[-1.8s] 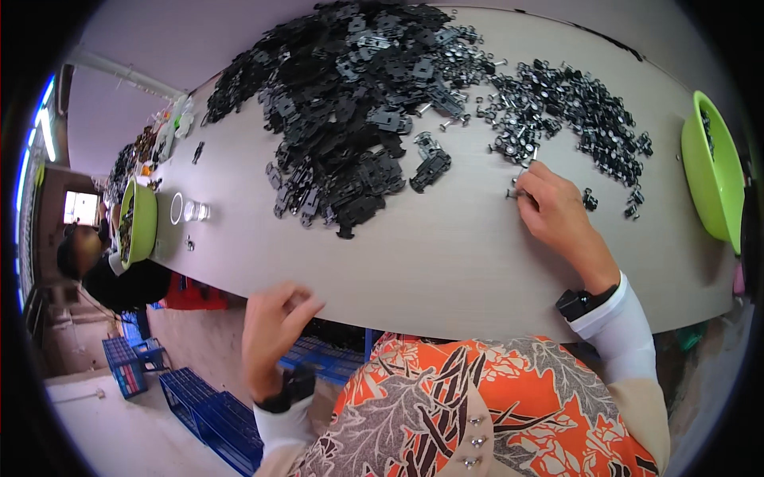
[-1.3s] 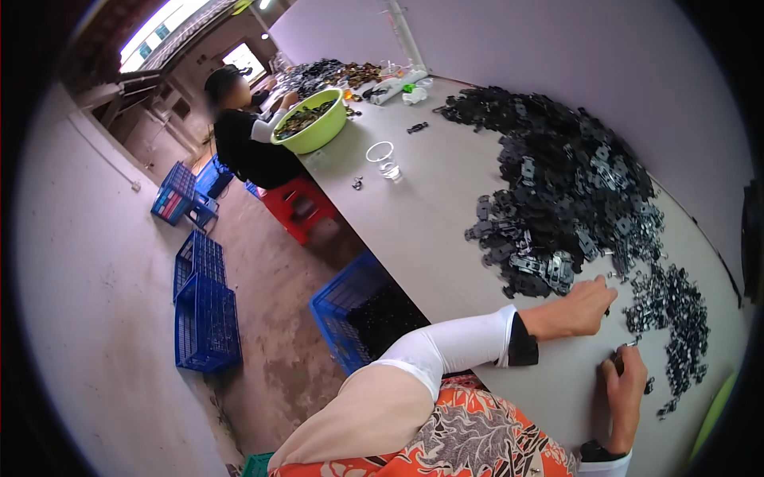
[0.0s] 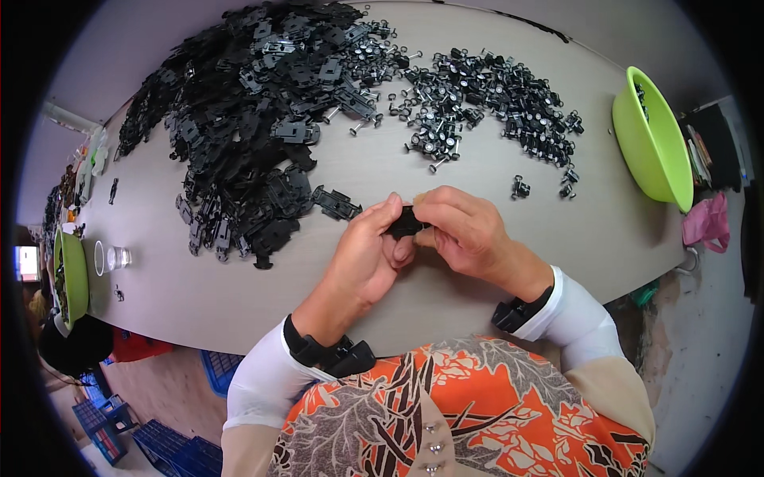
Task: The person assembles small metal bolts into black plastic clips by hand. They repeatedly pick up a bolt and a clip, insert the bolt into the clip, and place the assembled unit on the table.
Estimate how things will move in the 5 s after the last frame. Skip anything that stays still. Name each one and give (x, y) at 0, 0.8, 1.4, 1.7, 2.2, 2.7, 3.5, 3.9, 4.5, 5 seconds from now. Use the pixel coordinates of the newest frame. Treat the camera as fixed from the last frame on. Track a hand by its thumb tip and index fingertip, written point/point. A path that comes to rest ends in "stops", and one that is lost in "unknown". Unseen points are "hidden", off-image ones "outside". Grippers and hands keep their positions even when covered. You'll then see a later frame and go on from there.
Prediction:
black plastic clip: (406, 222) (429, 218) (422, 227) (425, 227) (423, 244) (381, 271) hidden hidden hidden hidden
black plastic clip: (337, 204) (337, 204) (337, 204) (337, 204) (337, 204) (337, 204) (337, 204) (384, 206) (417, 198) (426, 212)
metal bolt with round ends: (424, 223) (446, 217) hidden hidden hidden hidden hidden hidden hidden hidden
metal bolt with black block: (519, 187) (475, 197) (431, 223) (432, 225) (426, 235) hidden hidden hidden hidden hidden
metal bolt with round ends: hidden hidden hidden hidden hidden hidden hidden (480, 189) (491, 193) (481, 205)
left hand: (393, 192)/(406, 212) (400, 196)/(428, 204) (414, 205)/(422, 221) (416, 207)/(422, 225) (416, 223)/(421, 241) (398, 270)/(380, 263) (294, 267)/(293, 258) (372, 212)/(373, 190) (421, 202)/(421, 195) (429, 213)/(422, 208)
right hand: (419, 236)/(418, 214) (494, 198)/(486, 192) (450, 231)/(442, 225) (451, 235)/(444, 230) (427, 263)/(439, 254) (411, 277)/(389, 268) (454, 181)/(444, 174) (469, 198)/(473, 170) (478, 199)/(484, 184) (475, 210)/(475, 197)

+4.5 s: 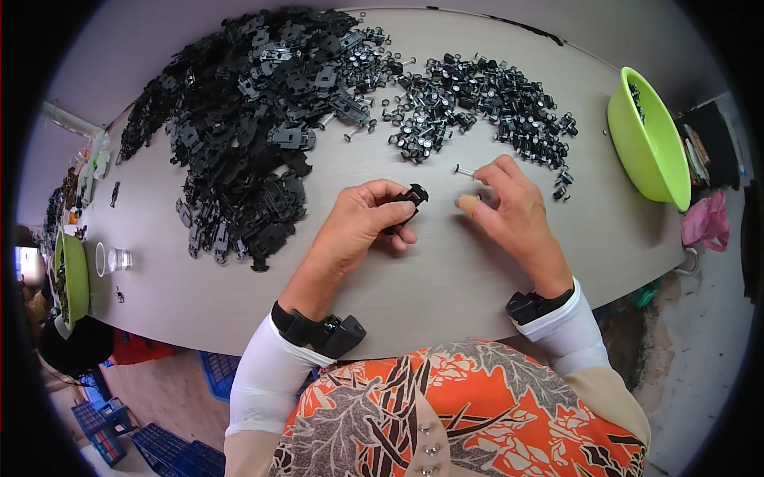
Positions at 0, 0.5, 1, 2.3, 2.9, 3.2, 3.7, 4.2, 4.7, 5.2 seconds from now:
black plastic clip: (407, 202) (416, 216) (419, 225) (428, 246) (429, 229) (420, 227) (425, 226) (425, 230) (380, 279) hidden
metal bolt with round ends: (482, 196) (472, 208) (433, 226) (440, 247) (441, 228) hidden hidden hidden hidden hidden
metal bolt with black block: (561, 191) (561, 191) (561, 191) (561, 191) (512, 201) (435, 222) (437, 222) (432, 230) (395, 285) hidden
left hand: (412, 206)/(412, 199) (419, 217)/(413, 211) (422, 215)/(419, 217) (425, 225)/(424, 236) (414, 208)/(422, 216) (410, 198)/(438, 214) (416, 202)/(424, 221) (419, 214)/(419, 230) (375, 278)/(359, 272) (242, 383)/(227, 382)
right hand: (469, 203)/(475, 187) (467, 213)/(466, 200) (438, 234)/(435, 212) (431, 260)/(439, 225) (512, 205)/(514, 193) (449, 231)/(444, 223) (445, 227)/(449, 225) (446, 241)/(452, 244) (412, 283)/(403, 273) (467, 182)/(472, 170)

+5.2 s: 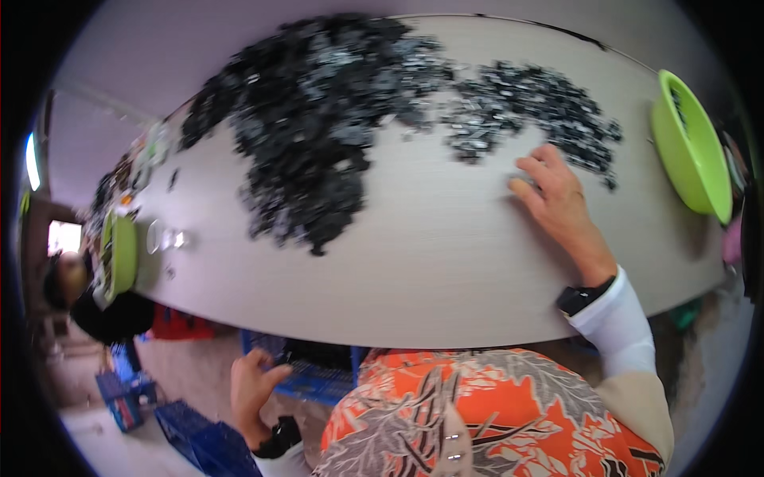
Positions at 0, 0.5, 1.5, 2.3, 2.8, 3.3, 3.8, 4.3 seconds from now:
black plastic clip: hidden (368, 226) (464, 233) (462, 224) (459, 233) (455, 223) (466, 225) (465, 229)
metal bolt with round ends: (524, 178) (517, 192) (483, 221) (475, 219) (473, 234) (473, 218) (484, 219) (484, 224)
left hand: (282, 366)/(267, 364) (354, 227)/(347, 212) (464, 235)/(471, 231) (465, 231)/(463, 219) (462, 239)/(463, 226) (459, 234)/(458, 225) (462, 225)/(468, 221) (456, 228)/(462, 222)
right hand: (515, 184)/(520, 172) (512, 195)/(516, 188) (487, 242)/(485, 224) (483, 237)/(478, 211) (479, 246)/(471, 231) (575, 195)/(577, 177) (572, 213)/(571, 214) (565, 210)/(557, 202)

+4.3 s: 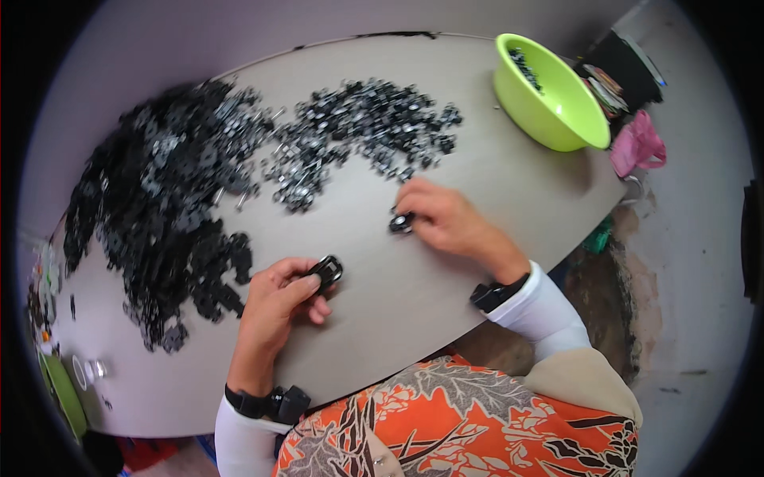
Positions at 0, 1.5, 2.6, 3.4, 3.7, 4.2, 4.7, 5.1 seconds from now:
black plastic clip: (322, 274) (320, 266) (304, 256) (308, 266) (310, 270) (312, 269) (315, 269) (309, 275)
metal bolt with round ends: (333, 267) hidden (320, 249) (322, 263) (323, 268) hidden hidden hidden
metal bolt with black block: (401, 222) (332, 255) (371, 279) (369, 244) (375, 257) (366, 250) (353, 250) (317, 271)
left hand: (312, 278)/(319, 268) (326, 267)/(328, 255) (290, 266)/(298, 252) unknown
right hand: (418, 216)/(406, 212) (348, 251)/(338, 252) (385, 231)/(366, 222) (379, 236)/(383, 230) (388, 246)/(372, 237) (389, 253)/(375, 251) (367, 254)/(361, 253) (336, 273)/(325, 274)

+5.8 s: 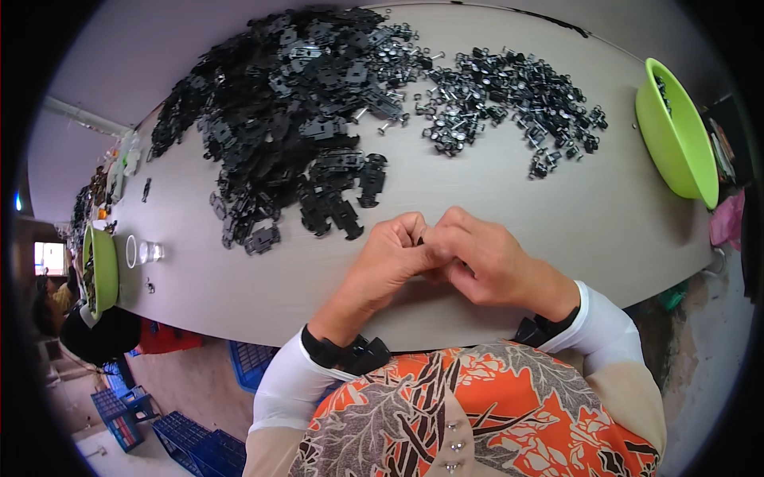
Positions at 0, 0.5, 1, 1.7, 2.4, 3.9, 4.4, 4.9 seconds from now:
black plastic clip: (423, 242) (275, 371) hidden hidden hidden hidden hidden hidden
black plastic clip: (371, 180) (371, 180) (373, 178) (435, 199) (448, 230) (457, 232) (423, 257) (283, 356)
metal bolt with black block: (340, 326) (288, 371) hidden hidden hidden hidden hidden hidden
metal bolt with round ends: hidden hidden hidden (481, 199) (470, 228) hidden hidden hidden
metal bolt with black block: hidden hidden hidden hidden (538, 169) (464, 227) (441, 261) hidden
left hand: (444, 244)/(428, 246) (279, 376)/(266, 372) (365, 199)/(356, 193) (430, 213)/(430, 186) (450, 216)/(453, 217) (454, 214)/(451, 233) (430, 259)/(405, 256) (268, 352)/(258, 354)
right hand: (449, 258)/(428, 240) (483, 151)/(472, 136) (495, 198)/(485, 193) (483, 212)/(478, 191) (479, 239)/(471, 222) (479, 238)/(475, 237) (456, 257)/(440, 239) (481, 166)/(486, 158)

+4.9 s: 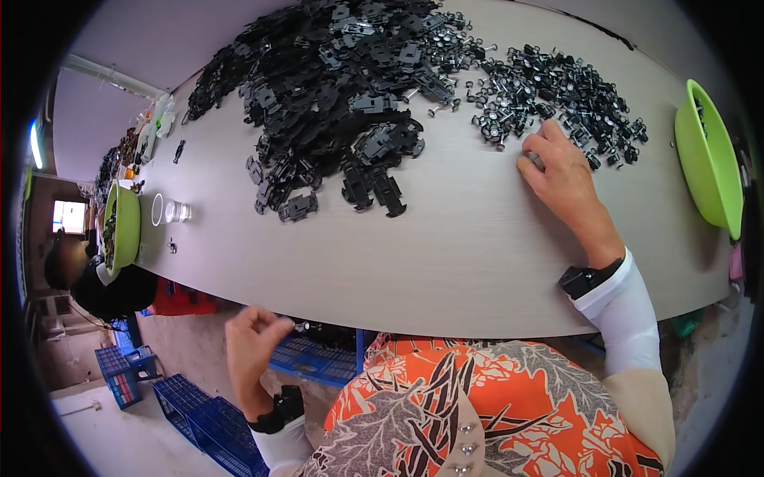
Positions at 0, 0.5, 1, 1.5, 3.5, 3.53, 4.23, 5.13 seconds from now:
black plastic clip: (389, 194) (459, 188) (481, 177) (492, 190) (504, 208) (506, 208) (497, 207) (339, 316)
metal bolt with round ends: (531, 159) (541, 166) (549, 172) (552, 179) (520, 208) (522, 209) hidden hidden
metal bolt with black block: hidden hidden hidden hidden (565, 197) (564, 197) (503, 207) (354, 320)
left hand: (287, 322)/(276, 323) (440, 215)/(456, 196) (472, 196)/(465, 182) (495, 205)/(492, 188) (493, 188)/(501, 199) (494, 184)/(503, 197) (493, 186)/(503, 205) (335, 319)/(319, 311)
right hand: (526, 160)/(531, 153) (537, 175)/(535, 162) (544, 182)/(540, 160) (552, 194)/(547, 174) (579, 196)/(578, 191) (575, 198)/(573, 191) (518, 218)/(515, 216) (560, 159)/(554, 141)

